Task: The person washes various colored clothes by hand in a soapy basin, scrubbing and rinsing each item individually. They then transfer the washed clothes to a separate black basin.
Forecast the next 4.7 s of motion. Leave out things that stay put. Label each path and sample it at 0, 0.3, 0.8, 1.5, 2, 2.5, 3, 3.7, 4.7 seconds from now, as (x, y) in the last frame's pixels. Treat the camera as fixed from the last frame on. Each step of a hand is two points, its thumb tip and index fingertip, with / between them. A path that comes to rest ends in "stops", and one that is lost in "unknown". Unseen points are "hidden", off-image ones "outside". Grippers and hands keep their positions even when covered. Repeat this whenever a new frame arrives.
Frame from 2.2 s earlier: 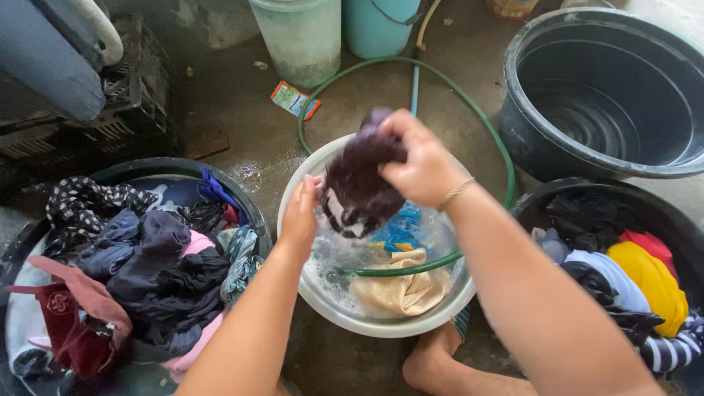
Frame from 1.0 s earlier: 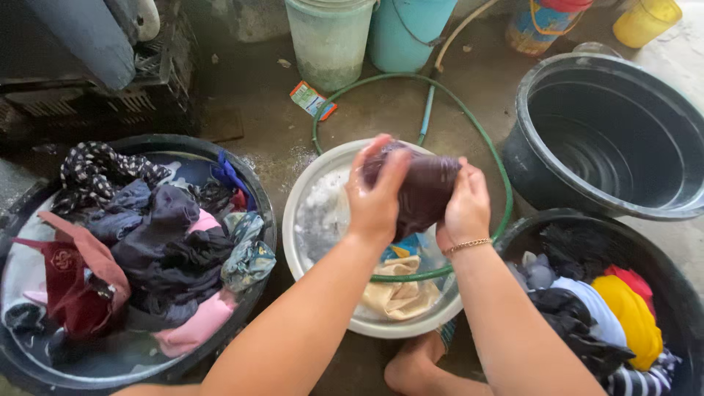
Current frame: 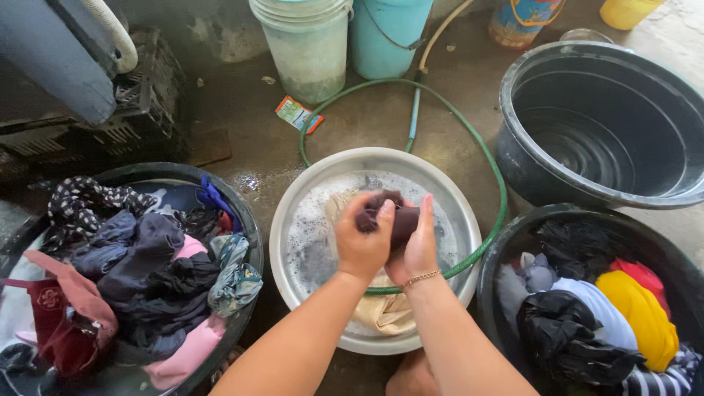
dark maroon garment: (394, 220) (406, 235) (387, 213) (441, 234) (588, 260) stops
blue and yellow patterned garment: (372, 249) (372, 249) (372, 249) (372, 249) (381, 225) (365, 200) (357, 232) (335, 232) (388, 228)
left hand: (396, 211)/(383, 201) (424, 233)/(410, 238) (422, 199)/(409, 203) (418, 235)/(399, 209) (334, 229)/(333, 230) (318, 236)/(329, 242) (289, 194)/(284, 210) (330, 285)/(310, 221) (350, 208)/(366, 192)
right hand: (431, 203)/(397, 204) (426, 202)/(408, 216) (432, 190)/(406, 199) (465, 203)/(468, 202) (392, 246)/(411, 223) (377, 175)/(384, 163) (450, 197)/(459, 200) (341, 213)/(339, 209) (430, 206)/(389, 198)

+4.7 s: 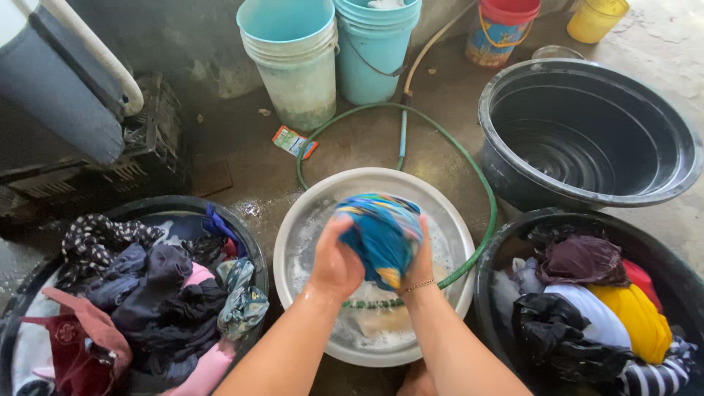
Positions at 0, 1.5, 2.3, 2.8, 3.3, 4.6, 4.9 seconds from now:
blue and yellow patterned garment: (381, 234) (370, 226) (361, 226) (369, 277) (531, 255) stops
gray-lavender underwear: hidden hidden hidden hidden (300, 250) (339, 281) (331, 284)
left hand: (347, 221)/(361, 206) (343, 211)/(359, 205) (339, 206)/(359, 207) (369, 250)/(387, 254) (330, 276)/(314, 250) (312, 268)/(311, 270) (329, 339)/(332, 332)
right hand: (422, 215)/(384, 210) (393, 230)/(392, 203) (365, 230)/(373, 207) (368, 272)/(380, 267) (538, 229)/(572, 210) (364, 290)/(372, 277) (373, 332)/(364, 318)

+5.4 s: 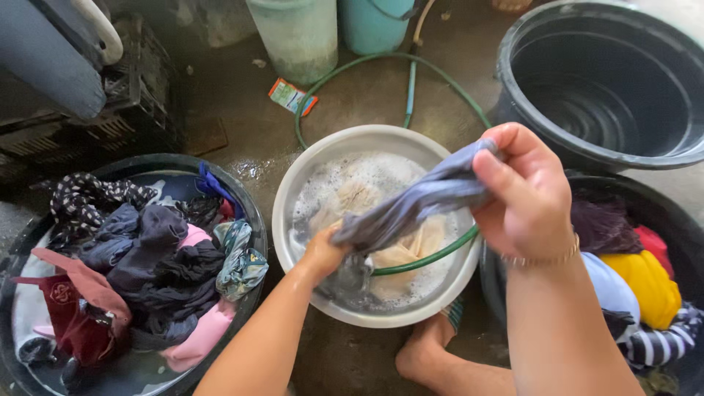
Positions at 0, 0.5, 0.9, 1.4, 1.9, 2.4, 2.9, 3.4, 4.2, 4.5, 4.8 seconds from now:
gray-lavender underwear: (407, 207) (388, 203) (360, 209) (364, 221) (365, 236) (383, 219) (344, 259) (555, 227) (536, 363) (529, 360) (581, 326)
left hand: (351, 248)/(344, 230) (353, 177)/(384, 176) (313, 191)/(352, 184) (335, 203)/(344, 194) (356, 210)/(375, 203) (355, 206)/(377, 208) (370, 259)/(368, 260) (511, 157)/(500, 157) (559, 341)/(543, 329) (520, 324)/(519, 316) (547, 290)/(530, 293)
right hand: (476, 171)/(478, 163) (419, 197)/(383, 191) (394, 178)/(377, 176) (392, 191)/(385, 193) (363, 216)/(374, 224) (395, 185)/(396, 187) (338, 277)/(343, 267) (595, 239)/(607, 223) (542, 370)/(543, 346) (559, 363)/(556, 352) (646, 304)/(648, 298)

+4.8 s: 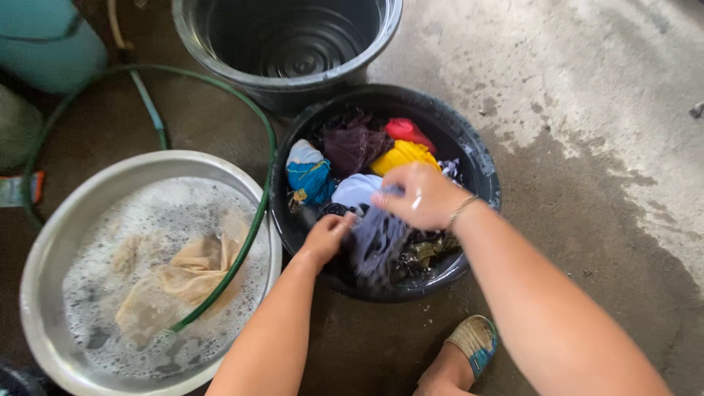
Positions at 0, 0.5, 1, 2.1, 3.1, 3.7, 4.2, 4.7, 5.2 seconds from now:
gray-lavender underwear: (377, 240) (408, 194) (371, 256) (393, 164) (447, 149) (379, 203) (376, 237) (376, 209) (384, 191)
left hand: (356, 222)/(352, 229) (338, 186)/(327, 178) (344, 242)/(336, 233) (375, 190)/(345, 153) (358, 219)/(358, 203) (300, 145)/(293, 142) (351, 277)/(355, 251) (358, 228)/(333, 208) (314, 158)/(311, 152)
right hand: (376, 204)/(385, 194) (528, 83)/(517, 98) (392, 243)/(391, 234) (433, 118)/(438, 95) (631, 34)/(603, 19) (561, 144)/(557, 127) (392, 269)/(385, 243) (388, 184)/(389, 174) (465, 137)/(468, 137)

